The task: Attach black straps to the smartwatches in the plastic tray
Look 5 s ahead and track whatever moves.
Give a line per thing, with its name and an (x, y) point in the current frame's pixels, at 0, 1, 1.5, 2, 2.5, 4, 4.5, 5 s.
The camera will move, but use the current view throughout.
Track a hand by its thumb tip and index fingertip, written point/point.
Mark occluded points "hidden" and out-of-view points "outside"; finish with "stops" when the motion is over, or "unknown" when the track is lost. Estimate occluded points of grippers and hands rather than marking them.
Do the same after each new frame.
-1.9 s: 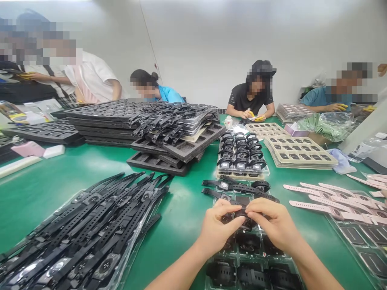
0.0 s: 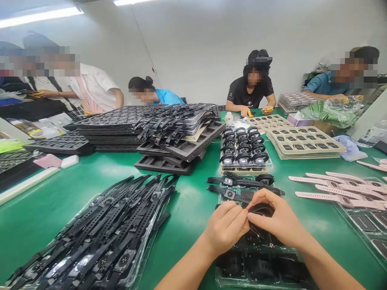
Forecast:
black smartwatch with strap: (256, 214) (254, 214) (272, 185) hidden hidden (296, 229) (296, 229) hidden
black smartwatch with strap: (248, 183) (248, 183) (248, 183) (248, 183) (239, 175) (233, 268) outside (262, 196)
left hand: (244, 216)/(251, 221) (245, 212)/(241, 213) (222, 186)/(223, 189) unknown
right hand: (250, 215)/(252, 207) (248, 216)/(247, 205) (263, 181)/(263, 177) (243, 194)/(241, 193) (236, 177)/(239, 173) outside outside (268, 188)/(266, 190)

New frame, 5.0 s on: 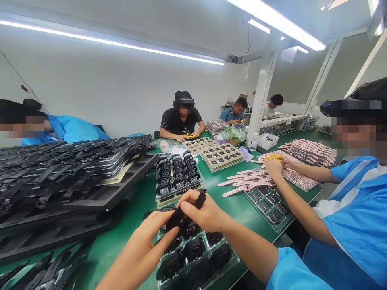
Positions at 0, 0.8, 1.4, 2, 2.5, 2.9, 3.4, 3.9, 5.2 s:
black smartwatch with strap: (183, 214) (182, 195) (182, 196) (178, 197) (183, 199) (182, 201) (181, 211) (191, 208) (182, 191)
left hand: (182, 229)/(180, 211) (175, 198)/(176, 189) (175, 201)/(178, 192) (165, 191)/(171, 185) (177, 193)/(178, 187) (181, 193)/(183, 189) (173, 190)/(189, 196) (188, 197)/(198, 206) (173, 198)/(178, 192)
right hand: (180, 207)/(180, 209) (177, 186)/(177, 188) (178, 186)/(177, 188) (184, 183)/(185, 199) (184, 182)/(186, 198) (181, 184)/(180, 197) (173, 188)/(183, 199) (186, 173)/(185, 179) (178, 185)/(181, 196)

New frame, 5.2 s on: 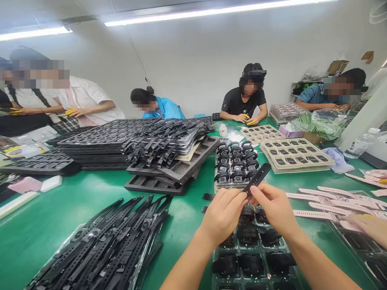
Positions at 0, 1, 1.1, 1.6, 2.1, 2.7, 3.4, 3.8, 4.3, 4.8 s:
black smartwatch with strap: (249, 192) (243, 200) (241, 200) (245, 199) (249, 198) (244, 201) stops
left hand: (243, 202)/(251, 198) (242, 198)/(246, 195) (238, 196)/(246, 197) (246, 207)/(247, 190) (247, 201)/(247, 192) (246, 204)/(247, 194) (243, 205)/(244, 194) (243, 206)/(246, 196) (242, 207)/(247, 200) (242, 205)/(244, 197)
right hand: (249, 188)/(251, 202) (240, 207)/(239, 195) (242, 203)/(241, 199) (247, 195)/(248, 195) (251, 193)/(252, 192) (253, 198)/(245, 193) (253, 198)/(245, 200) (248, 197)/(245, 194) (246, 202)/(243, 204) (245, 205)/(245, 207)

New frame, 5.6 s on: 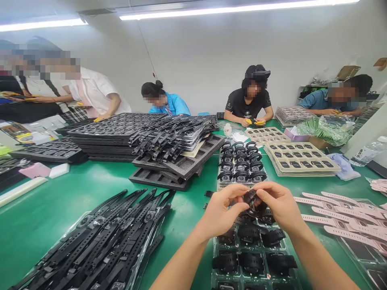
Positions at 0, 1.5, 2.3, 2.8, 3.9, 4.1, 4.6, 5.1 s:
black smartwatch with strap: (253, 200) (246, 223) stops
black smartwatch with strap: hidden (221, 219) (215, 224) (201, 222) (246, 201) (244, 195) (234, 199) (252, 206)
left hand: (246, 205)/(250, 192) (214, 188)/(219, 190) (194, 193)/(199, 196) (199, 194)/(204, 196) (221, 175)/(225, 192) (216, 174)/(222, 190) (215, 173)/(218, 189) (244, 197)/(242, 209)
right hand: (255, 191)/(252, 192) (251, 187)/(247, 185) (226, 211)/(231, 213) (223, 199)/(229, 202) (274, 206)/(249, 191) (325, 240)/(254, 180) (269, 181)/(256, 186) (256, 190)/(252, 189)

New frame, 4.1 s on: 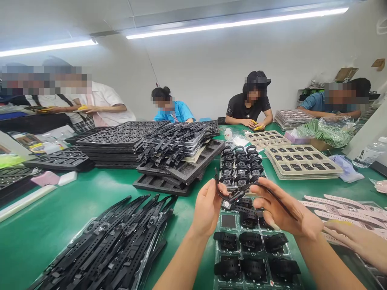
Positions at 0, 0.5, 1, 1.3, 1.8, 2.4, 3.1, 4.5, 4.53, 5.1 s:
black smartwatch with strap: (236, 196) (228, 200) (245, 207) (245, 207) (251, 203) (235, 203) (236, 209) (232, 230) (233, 232) (263, 226)
left hand: (215, 178)/(221, 194) (214, 177)/(218, 193) (243, 200)/(242, 212) (252, 210)/(253, 200) (245, 204)/(247, 194) (235, 192)/(236, 191) (229, 193)/(241, 192) (240, 201)/(246, 205) (241, 202)/(247, 209) (260, 212)/(269, 229)
right hand: (319, 240)/(253, 183) (266, 184)/(255, 189) (254, 193)/(251, 192) (250, 195)/(249, 196) (251, 195)/(249, 191) (242, 207)/(235, 196) (246, 206)/(241, 200) (252, 204)/(245, 195) (254, 201)/(247, 192) (263, 183)/(258, 192)

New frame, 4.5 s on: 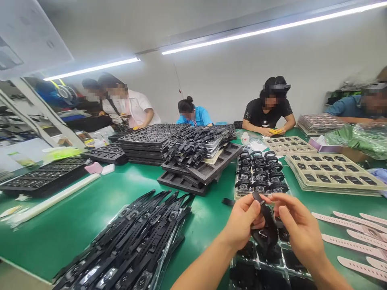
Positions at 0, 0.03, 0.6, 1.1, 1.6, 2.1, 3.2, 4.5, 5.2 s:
black smartwatch with strap: (264, 224) (265, 227) (280, 232) (279, 226) (273, 200) (271, 200) (273, 205) (268, 207) (269, 208)
left hand: (263, 203)/(268, 209) (263, 204)/(269, 213) (284, 218)/(293, 238) (286, 218)/(290, 225) (264, 210)/(274, 201) (263, 206)/(270, 202) (271, 212)/(271, 201) (268, 211)/(270, 199) (268, 214)/(269, 206)
right hand: (274, 208)/(267, 198) (277, 206)/(269, 196) (288, 188)/(282, 197) (288, 188)/(281, 183) (276, 192)/(273, 207) (270, 201)/(267, 204) (273, 201)/(275, 202) (277, 200)/(268, 200) (276, 205)/(273, 208)

